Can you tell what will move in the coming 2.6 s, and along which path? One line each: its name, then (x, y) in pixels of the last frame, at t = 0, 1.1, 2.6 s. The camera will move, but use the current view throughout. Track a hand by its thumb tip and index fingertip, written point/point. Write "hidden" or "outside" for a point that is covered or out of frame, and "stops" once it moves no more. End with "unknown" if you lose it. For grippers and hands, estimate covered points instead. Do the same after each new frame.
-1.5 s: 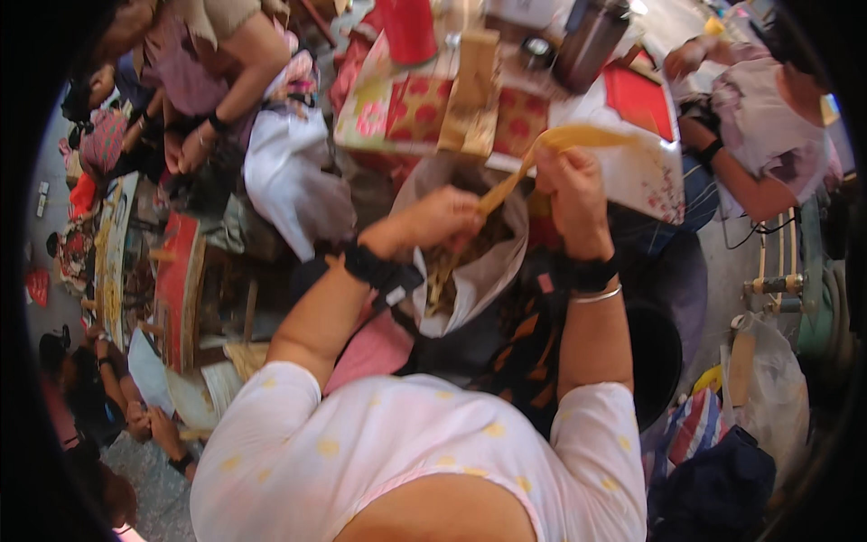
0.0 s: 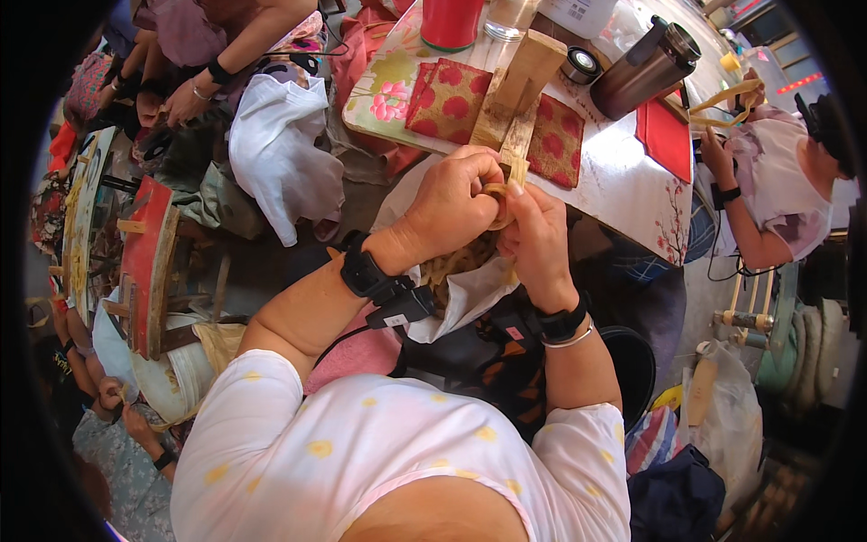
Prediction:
long pale yellow strip: (500, 203) (504, 196) (505, 126)
left hand: (490, 194)/(497, 182) (493, 208)/(479, 207) (488, 128)/(488, 118)
right hand: (509, 191)/(498, 205) (521, 200)/(507, 187) (535, 130)/(527, 139)

